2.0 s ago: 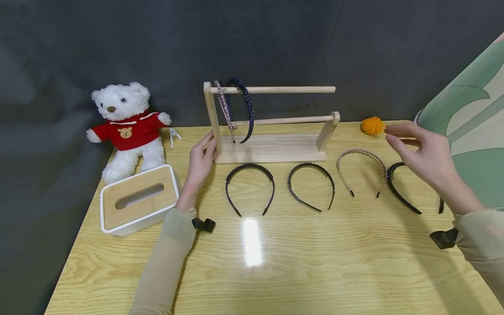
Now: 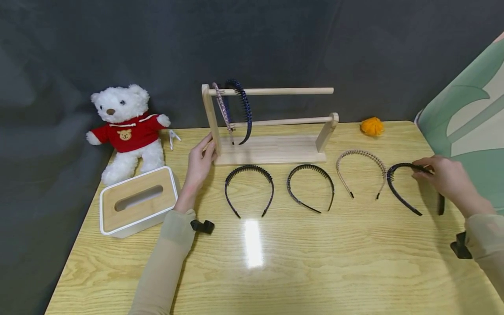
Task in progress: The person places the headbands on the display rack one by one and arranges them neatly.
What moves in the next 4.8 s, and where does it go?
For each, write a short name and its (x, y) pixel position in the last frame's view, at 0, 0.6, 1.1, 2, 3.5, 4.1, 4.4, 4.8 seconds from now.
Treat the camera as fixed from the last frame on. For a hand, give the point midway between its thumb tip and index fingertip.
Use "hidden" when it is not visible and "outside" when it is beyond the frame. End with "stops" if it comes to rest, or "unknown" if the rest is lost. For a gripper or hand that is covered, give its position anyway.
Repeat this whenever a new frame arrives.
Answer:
navy toothed headband: (410, 165) (409, 165) (409, 165) (421, 163) (438, 147) (436, 137) (433, 137) (431, 136)
right hand: (420, 170) (421, 168) (421, 166) (439, 166) (462, 153) (457, 150) (451, 151) (447, 152)

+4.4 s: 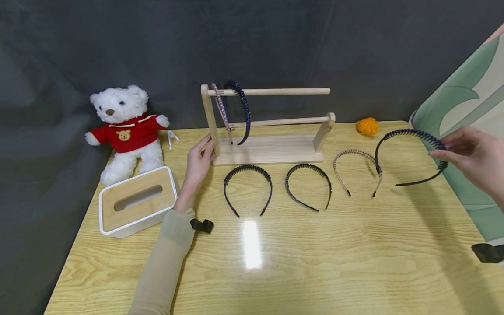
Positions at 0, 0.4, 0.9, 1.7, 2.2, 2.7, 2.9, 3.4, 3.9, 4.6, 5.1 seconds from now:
navy toothed headband: (424, 135) (422, 134) (417, 128) (411, 120) (411, 113) (409, 104) (408, 102) (405, 96) (399, 89) (388, 81) (377, 77)
right hand: (443, 149) (440, 150) (436, 147) (426, 143) (424, 137) (422, 127) (421, 125) (417, 117) (410, 111) (398, 102) (387, 99)

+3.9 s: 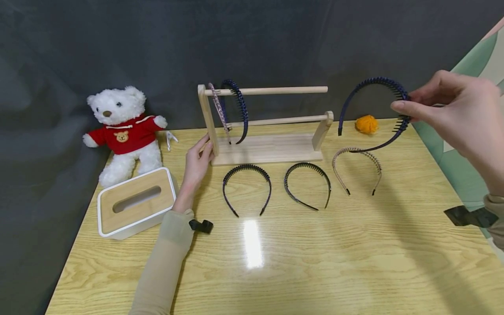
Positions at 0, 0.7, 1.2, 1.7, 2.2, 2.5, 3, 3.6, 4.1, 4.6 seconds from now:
navy toothed headband: (397, 87) (386, 78) (375, 74) (363, 74) (353, 74) (347, 72) (336, 70) (322, 71) (306, 74) (290, 80)
right hand: (409, 108) (396, 100) (385, 96) (372, 93) (361, 91) (354, 90) (342, 87) (328, 85) (313, 88) (296, 92)

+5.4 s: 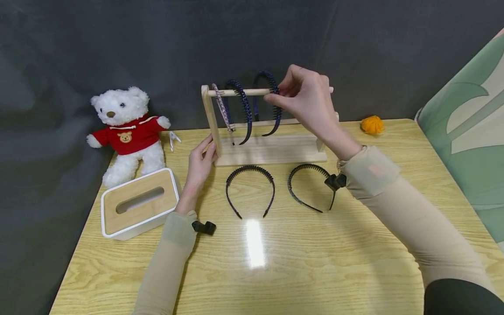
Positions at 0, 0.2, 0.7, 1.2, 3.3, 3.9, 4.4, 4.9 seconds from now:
navy toothed headband: (274, 85) (271, 85) (266, 88) (265, 91) (269, 95) stops
right hand: (279, 95) (277, 96) (272, 97) (270, 97) (360, 117) (365, 140) (373, 148) (374, 153)

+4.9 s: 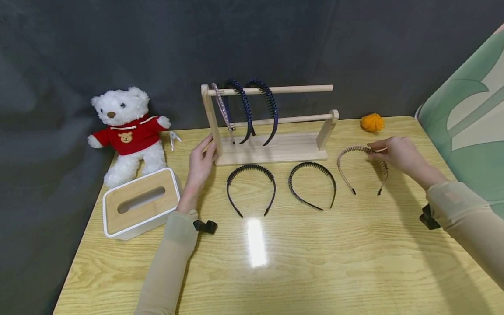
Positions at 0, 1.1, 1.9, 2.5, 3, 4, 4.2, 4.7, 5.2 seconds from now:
pinkish beige toothed headband: (362, 149) (363, 149) (372, 146) (379, 140) (387, 133) (404, 118) (411, 118) (424, 111) (430, 97)
right hand: (375, 151) (379, 154) (390, 151) (397, 146) (404, 139) (407, 128) (409, 127) (407, 123) (409, 113)

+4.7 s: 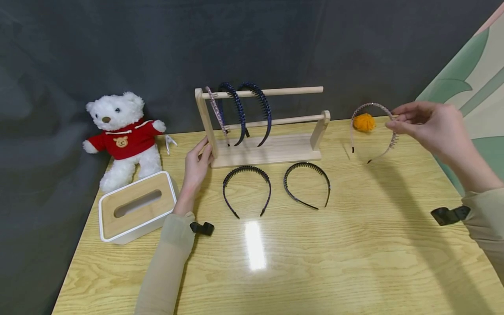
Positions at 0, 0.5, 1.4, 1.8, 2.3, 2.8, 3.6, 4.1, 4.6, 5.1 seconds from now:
pinkish beige toothed headband: (381, 107) (383, 94) (383, 78) (381, 71) (376, 64) (368, 59) (351, 54) (333, 57) (317, 64) (299, 74)
right hand: (395, 122) (397, 112) (399, 97) (397, 93) (391, 86) (380, 83) (364, 77) (346, 81) (330, 87) (311, 93)

